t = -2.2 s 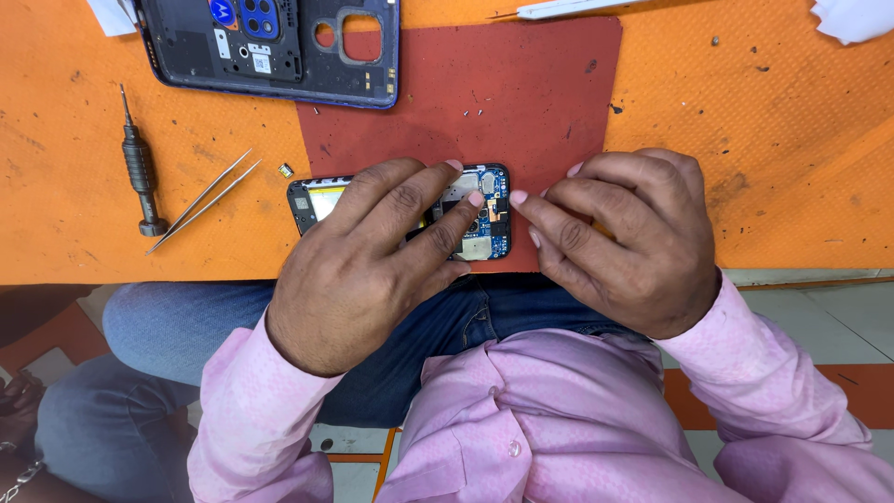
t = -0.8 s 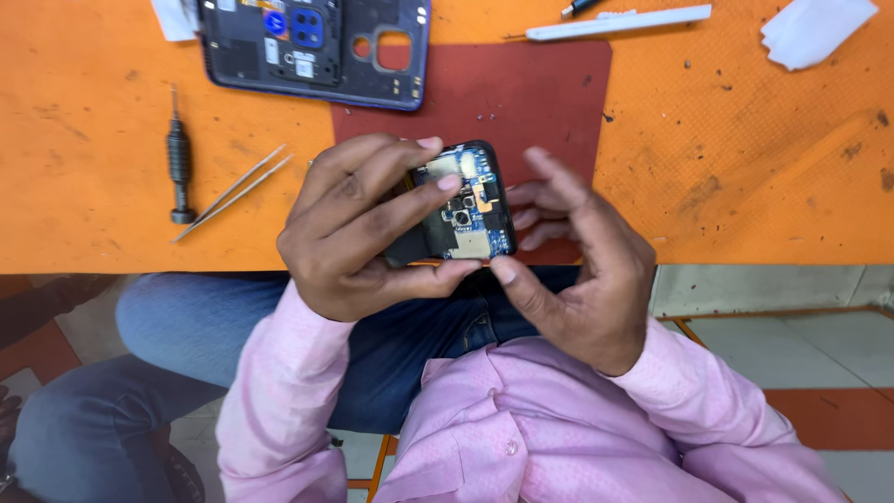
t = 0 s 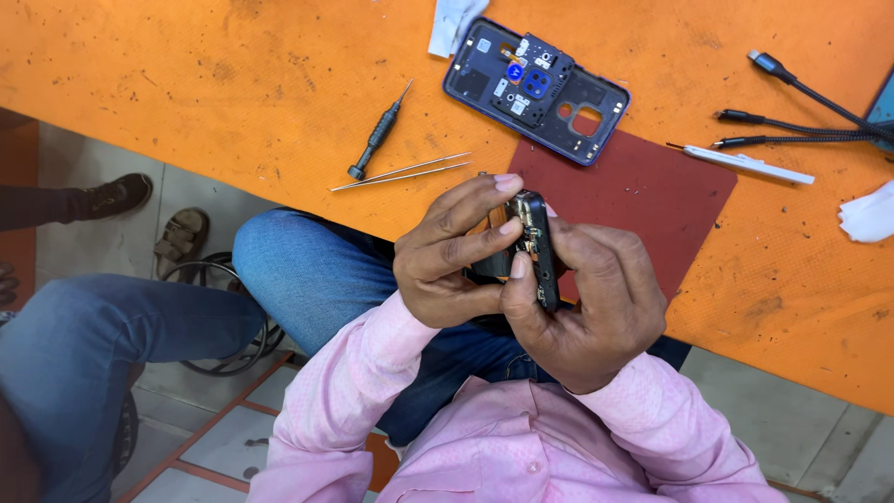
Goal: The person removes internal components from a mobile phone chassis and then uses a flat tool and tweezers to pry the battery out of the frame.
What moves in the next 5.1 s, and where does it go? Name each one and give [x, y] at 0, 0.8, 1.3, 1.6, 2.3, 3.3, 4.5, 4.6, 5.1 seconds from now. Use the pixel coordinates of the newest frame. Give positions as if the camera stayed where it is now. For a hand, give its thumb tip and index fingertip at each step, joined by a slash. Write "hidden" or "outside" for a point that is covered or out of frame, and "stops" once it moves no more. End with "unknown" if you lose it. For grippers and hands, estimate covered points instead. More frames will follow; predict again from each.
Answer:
black phone chassis with battery: [520, 251] [496, 258] [507, 258] [509, 261] [514, 262] [514, 261] [500, 243] [523, 246] [551, 247]
blue phone motherboard: [525, 245] [504, 260] [517, 264] [517, 264] [527, 265] [526, 261] [508, 241] [528, 245] [558, 247]
left hand: [532, 285]/[515, 224] [507, 308]/[491, 239] [516, 312]/[501, 243] [517, 310]/[502, 240] [522, 308]/[508, 240] [518, 307]/[507, 238] [466, 289]/[510, 296] [492, 324]/[522, 323] [572, 305]/[554, 239]
right hand: [525, 251]/[554, 232] [501, 294]/[539, 252] [515, 303]/[552, 260] [513, 304]/[555, 258] [525, 299]/[561, 256] [519, 296]/[558, 250] [491, 295]/[542, 228] [516, 302]/[569, 235] [552, 292]/[600, 245]

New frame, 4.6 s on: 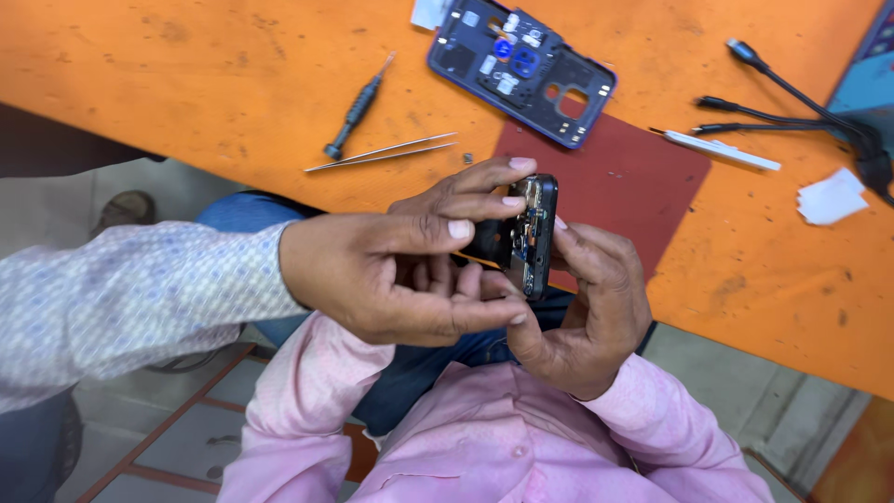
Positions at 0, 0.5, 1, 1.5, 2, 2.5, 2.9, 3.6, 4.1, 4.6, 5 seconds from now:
black phone chassis with battery: [517, 238] [544, 239] [508, 212] [457, 190] [441, 139] [459, 139] [455, 177] [482, 193] [484, 211] [518, 241] [551, 244]
blue phone motherboard: [522, 236] [551, 239] [506, 209] [452, 189] hidden hidden hidden [476, 194] [479, 212] [533, 240] [581, 241]
left hand: [483, 318]/[520, 319] [566, 298]/[555, 232] [505, 263]/[493, 210] [464, 246]/[465, 250] [445, 174]/[456, 114] [462, 186]/[478, 116] [443, 212]/[450, 138] [466, 235]/[477, 220] [478, 277]/[469, 229] [476, 310]/[446, 301] [555, 304]/[571, 206]
right hand: [506, 294]/[563, 226] [541, 283]/[591, 236] [508, 264]/[543, 202] [454, 255]/[479, 183] [441, 195]/[447, 128] [451, 206]/[466, 134] [463, 246]/[484, 168] [469, 270]/[517, 148] [454, 273]/[509, 127] [500, 289]/[568, 172] [563, 305]/[629, 181]

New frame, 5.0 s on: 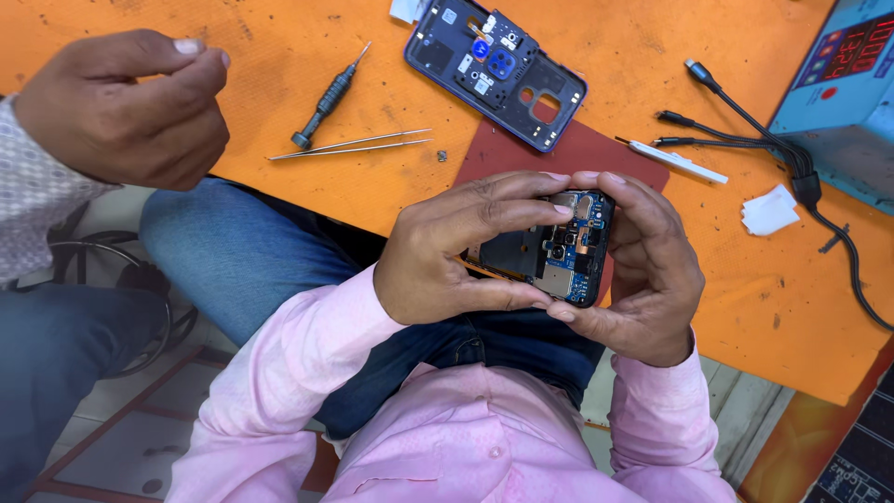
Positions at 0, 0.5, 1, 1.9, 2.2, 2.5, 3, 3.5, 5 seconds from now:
black phone chassis with battery: [538, 247] [560, 247] [574, 251] [552, 241] [543, 249] [549, 246] [537, 254] [524, 266] [557, 279]
blue phone motherboard: [567, 246] [564, 236] [590, 243] [436, 129] [438, 132] [443, 136] [425, 137] stops
left hand: [540, 307]/[561, 211] [601, 220]/[620, 240] [550, 326]/[580, 298] [616, 351]/[673, 352] [556, 265]/[653, 375] [531, 297]/[613, 362] [435, 199]/[411, 134] [525, 305]/[560, 302] [528, 301]/[574, 223]
right hand: [548, 308]/[612, 189] [591, 322]/[632, 196] [595, 314]/[648, 202] [595, 294]/[623, 200] [561, 323]/[605, 205] [567, 318]/[604, 201] [531, 322]/[582, 204] [522, 338]/[556, 220] [563, 411]/[692, 278]

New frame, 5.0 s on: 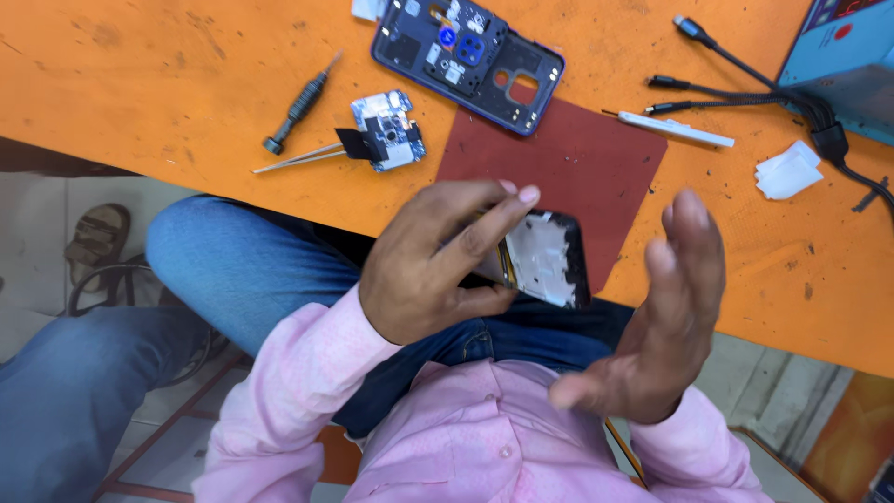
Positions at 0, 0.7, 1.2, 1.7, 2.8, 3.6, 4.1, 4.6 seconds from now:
black phone chassis with battery: [524, 256] [483, 220] [486, 239] [482, 231] [480, 222] [491, 213] [489, 221] [503, 239]
left hand: [504, 281]/[528, 195] [528, 215]/[529, 157] [548, 220]/[530, 168] [534, 219]/[529, 173] [500, 238]/[520, 178] [487, 270]/[514, 178] [439, 258]/[462, 172] [473, 259]/[477, 188]
right hand: [537, 390]/[655, 239] [536, 260]/[579, 177] [547, 228]/[570, 176] [543, 257]/[574, 183] [531, 271]/[565, 184] [550, 270]/[583, 193] [554, 266]/[585, 208] [553, 262]/[585, 207]

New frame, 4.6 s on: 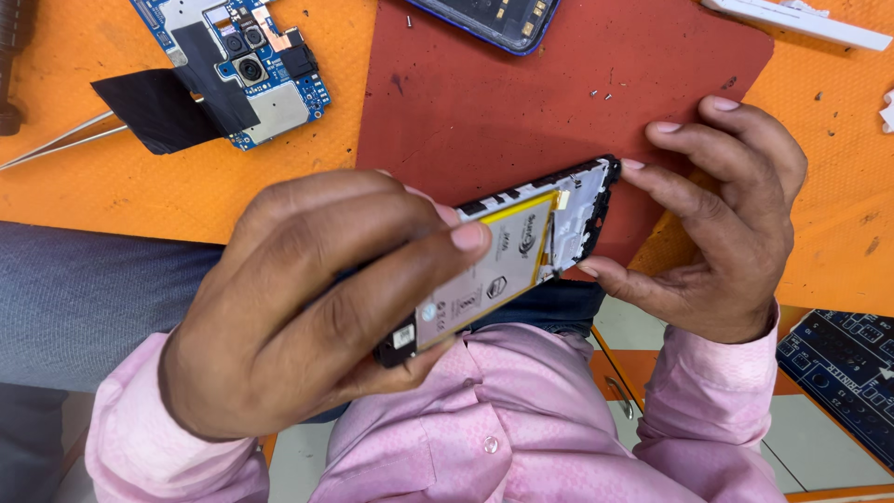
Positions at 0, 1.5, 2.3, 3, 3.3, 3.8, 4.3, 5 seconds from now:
black phone chassis with battery: [500, 258] [560, 257] [574, 438] [589, 442] [538, 468] outside [457, 318] [461, 265]
left hand: [455, 329]/[461, 232] [444, 305]/[427, 156] [466, 322]/[509, 205] [446, 337]/[477, 232] [430, 414]/[354, 337] [413, 498]/[245, 475] [399, 346]/[403, 264] [157, 282]/[46, 234]
right hand: [568, 254]/[628, 174] [611, 310]/[708, 192] outside/[821, 485] outside/[837, 385] [642, 461]/[787, 294] [601, 424]/[710, 258] [570, 306]/[631, 206] [560, 293]/[622, 192]

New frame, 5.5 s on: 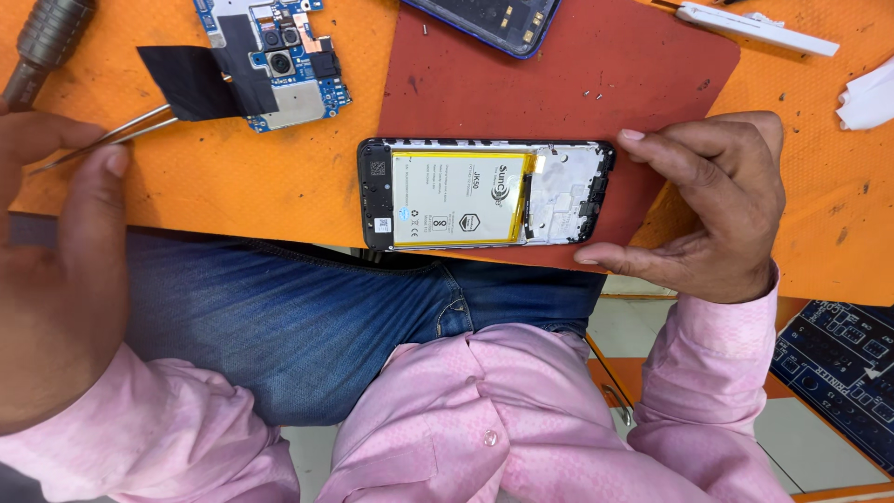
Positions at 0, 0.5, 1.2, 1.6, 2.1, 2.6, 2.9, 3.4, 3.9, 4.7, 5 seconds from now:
black phone chassis with battery: [485, 194] [485, 194] [485, 194] [485, 194] [484, 190] [484, 196] [482, 181] [484, 188] [476, 181] [495, 215] [505, 221]
metal tweezers: [119, 136] [275, 221] [528, 358] [495, 325] [538, 287] [516, 306] [466, 252] [321, 189] [332, 187] [351, 244] [358, 277]
left hand: [104, 226]/[81, 201] [180, 293]/[147, 268] [529, 386]/[525, 361] [532, 310]/[546, 278] [542, 265]/[570, 242] [533, 270]/[548, 264] [497, 272]/[500, 264] [372, 254]/[340, 205] [382, 252]/[347, 210] [400, 301]/[357, 276] [407, 308]/[364, 311]
right hand: [570, 249]/[631, 137] [574, 252]/[637, 146] [592, 307]/[604, 275] [576, 268]/[649, 181] [567, 261]/[618, 138] [569, 235]/[635, 149] [570, 250]/[626, 134] [573, 245]/[629, 132] [580, 240]/[634, 131] [581, 238]/[649, 141] [586, 242]/[655, 144]

